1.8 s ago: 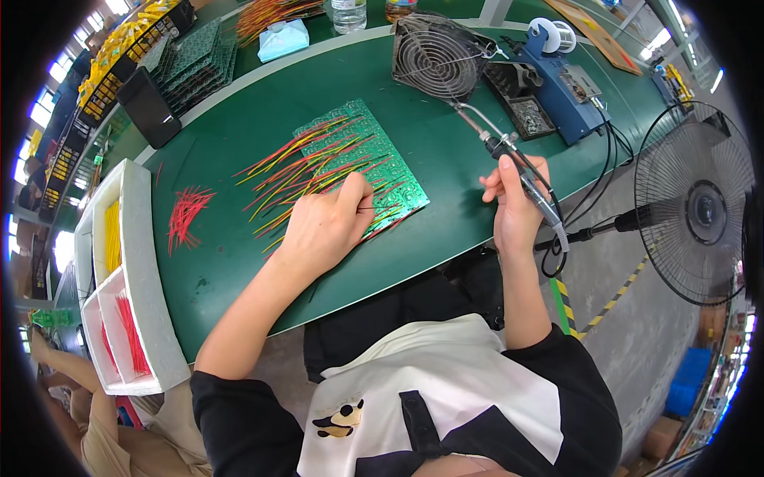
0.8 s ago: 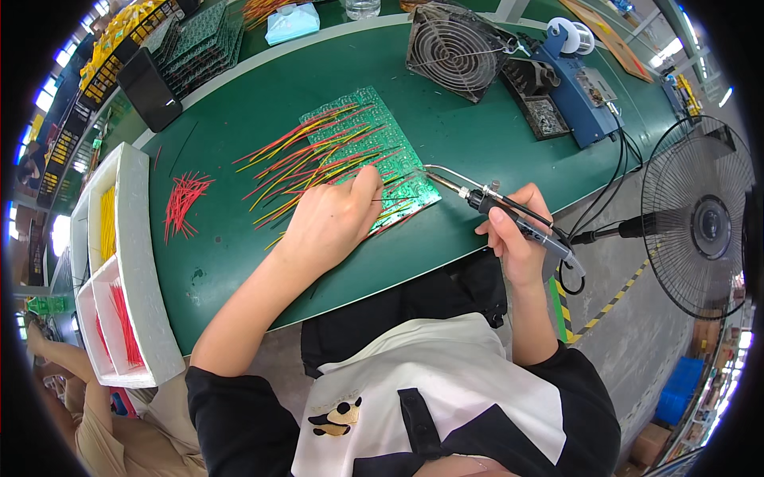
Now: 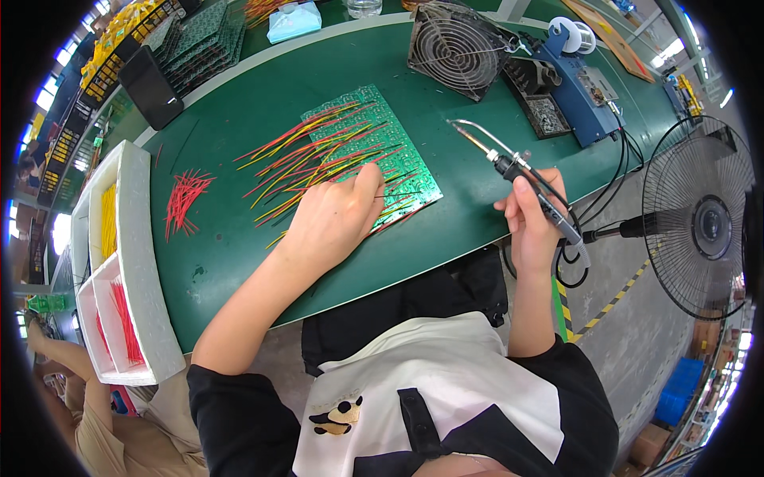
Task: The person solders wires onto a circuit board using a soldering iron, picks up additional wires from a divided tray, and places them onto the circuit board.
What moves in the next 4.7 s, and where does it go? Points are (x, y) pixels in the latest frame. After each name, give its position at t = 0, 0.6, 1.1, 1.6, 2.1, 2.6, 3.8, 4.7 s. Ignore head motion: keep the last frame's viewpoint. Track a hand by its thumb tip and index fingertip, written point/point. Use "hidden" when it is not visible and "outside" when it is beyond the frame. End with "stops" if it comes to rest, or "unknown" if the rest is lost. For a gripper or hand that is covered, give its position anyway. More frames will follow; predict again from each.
soldering iron with solder feed tube: (516, 174) (499, 198) (499, 200) (499, 196) (507, 196) (624, 178) (512, 156) (491, 183)
thin black wire: (395, 194) (394, 196) (396, 196) (396, 196) (395, 195) (382, 197) (409, 234) (387, 188)
right hand: (518, 179)/(524, 186) (504, 195)/(516, 201) (506, 197)/(518, 203) (505, 194)/(516, 201) (519, 189)/(523, 199) (619, 179)/(618, 183) (513, 155)/(520, 163) (488, 181)/(500, 186)

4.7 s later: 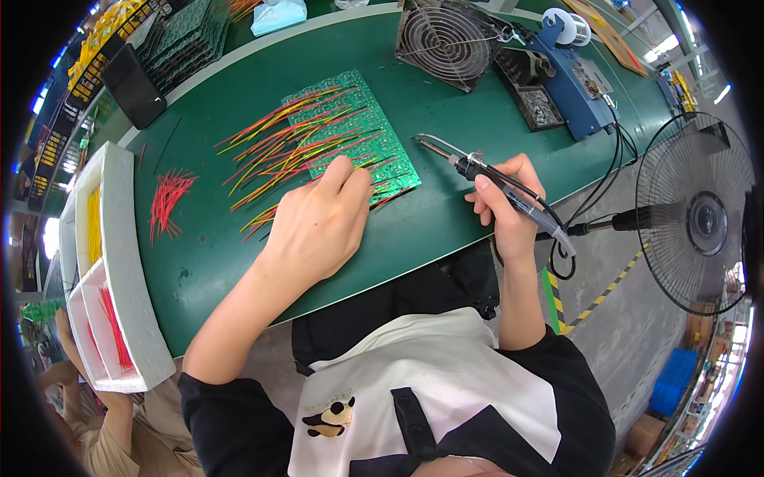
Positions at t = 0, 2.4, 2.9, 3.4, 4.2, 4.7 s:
soldering iron with solder feed tube: (482, 176) (490, 218) (489, 219) (498, 218) (497, 209) (496, 208)
right hand: (479, 175)/(491, 180) (504, 220)/(513, 221) (499, 221)/(508, 222) (509, 219)/(515, 218) (510, 208)/(519, 212) (507, 207)/(515, 211)

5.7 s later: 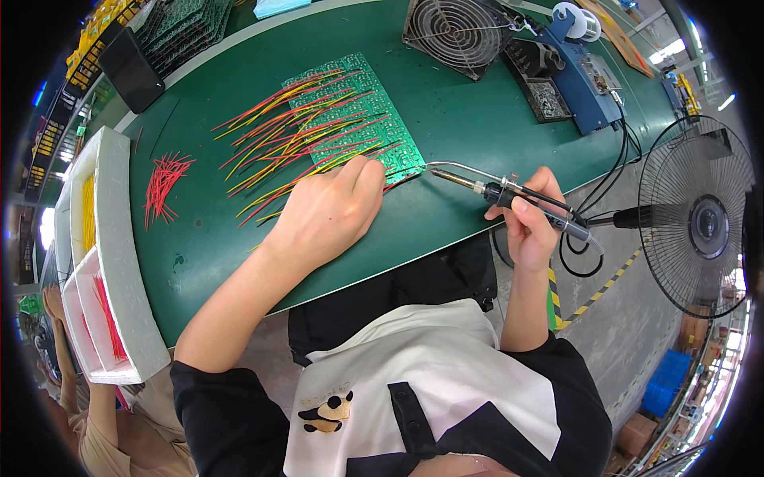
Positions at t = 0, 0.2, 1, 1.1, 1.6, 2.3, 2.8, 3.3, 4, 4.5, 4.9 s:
soldering iron with solder feed tube: (506, 198) (504, 196) (502, 196) (501, 196) (501, 196) (501, 196) (501, 196) (502, 198) (506, 197) (520, 185) (517, 176)

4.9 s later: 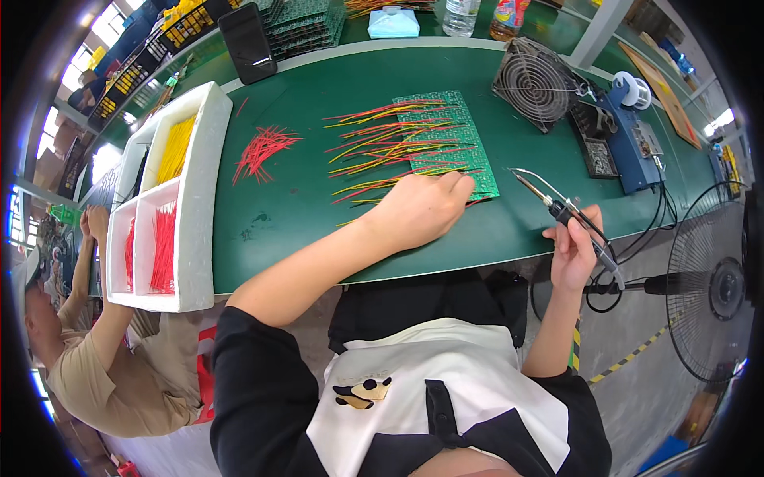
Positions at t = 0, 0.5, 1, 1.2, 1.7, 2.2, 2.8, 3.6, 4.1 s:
soldering iron with solder feed tube: (566, 218) (571, 186) (567, 180) stops
small bunch of yellow wires: hidden hidden hidden hidden (178, 132) (170, 127) (168, 126) (170, 136) (155, 137)
left hand: (461, 204)/(451, 198) (469, 222)/(463, 210) (175, 89)/(173, 90) (193, 133)/(187, 135) (177, 126)/(178, 126) (170, 123)/(172, 119) (166, 120)/(168, 116) (159, 122)/(166, 117) (148, 126)/(150, 123)
right hand: (574, 220)/(578, 225) (579, 184)/(578, 190) (574, 180)/(570, 181) (571, 181)/(569, 186) (573, 182)/(571, 188) (573, 180)/(570, 184) (576, 181)/(574, 188) (581, 185)/(577, 188) (574, 185)/(572, 187)

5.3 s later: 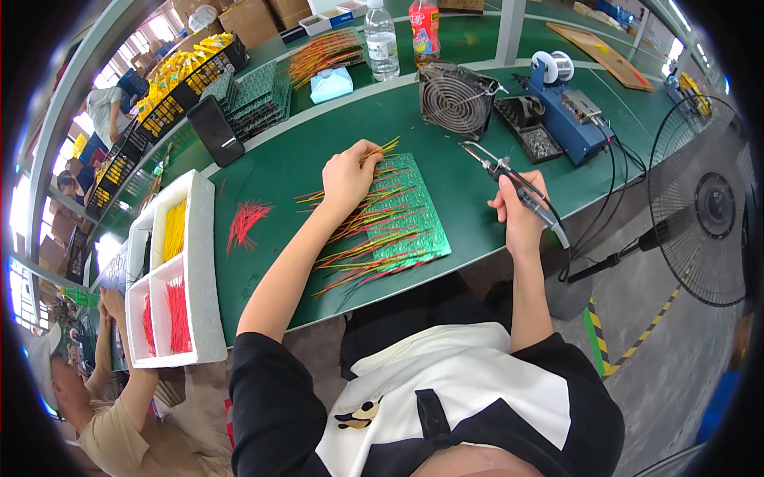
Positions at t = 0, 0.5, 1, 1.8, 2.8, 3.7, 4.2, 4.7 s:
soldering iron with solder feed tube: (511, 181) (510, 176) (501, 184) (483, 205) (479, 207) (506, 184) (512, 184) (514, 183)
green circuit board with wires: (402, 212) (402, 234) (402, 234) (402, 234) (402, 234) (402, 234) (402, 234) (397, 217)
small bunch of yellow wires: (377, 151) (353, 155) (391, 182) (388, 179) (388, 180) (391, 180) (419, 212) (404, 185)
left hand: (377, 155)/(376, 153) (362, 165)/(354, 170) (390, 190)/(382, 189) (390, 186)/(385, 184) (390, 188)/(384, 186) (391, 189)/(386, 187) (410, 219)/(409, 210) (396, 198)/(391, 190)
right hand: (502, 178)/(511, 183) (504, 174)/(512, 177) (498, 183)/(504, 185) (480, 201)/(490, 208) (475, 203)/(486, 211) (502, 183)/(509, 188) (509, 184)/(516, 190) (510, 183)/(516, 186)

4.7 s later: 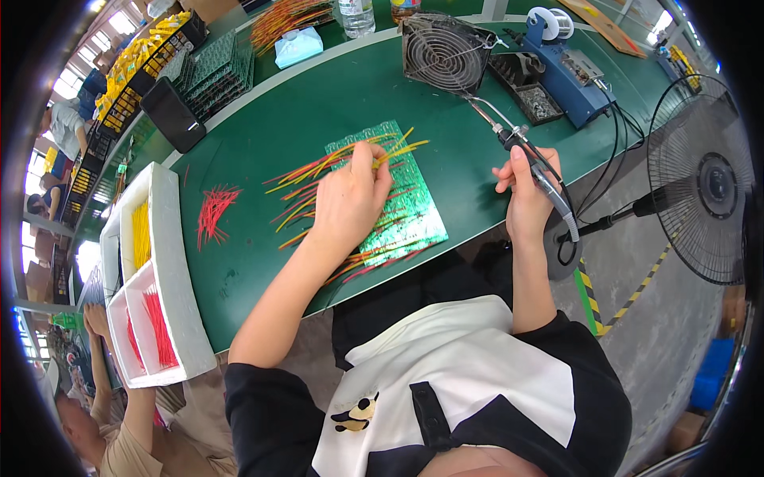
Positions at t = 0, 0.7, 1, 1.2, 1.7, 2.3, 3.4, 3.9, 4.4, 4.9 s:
soldering iron with solder feed tube: (519, 148) (493, 161) (478, 168) (477, 169) (478, 173) (478, 171) (494, 163) (519, 151) (513, 139) (513, 146)
green circuit board with wires: (387, 191) (385, 187) (385, 187) (385, 187) (385, 187) (385, 187) (385, 187) (385, 187) (382, 176) (379, 179)
left hand: (384, 168)/(377, 159) (375, 155)/(368, 152) (374, 157)/(373, 153) (375, 157)/(374, 153) (375, 157)/(374, 151) (376, 156)/(375, 150) (376, 157)/(377, 149) (366, 158)/(372, 144) (381, 175)/(378, 165) (376, 170)/(367, 162)
right hand: (515, 149)/(521, 152) (490, 158)/(495, 163) (474, 165)/(484, 172) (473, 167)/(482, 173) (475, 169)/(484, 177) (475, 169)/(485, 176) (492, 159)/(499, 167) (512, 148)/(517, 153) stops

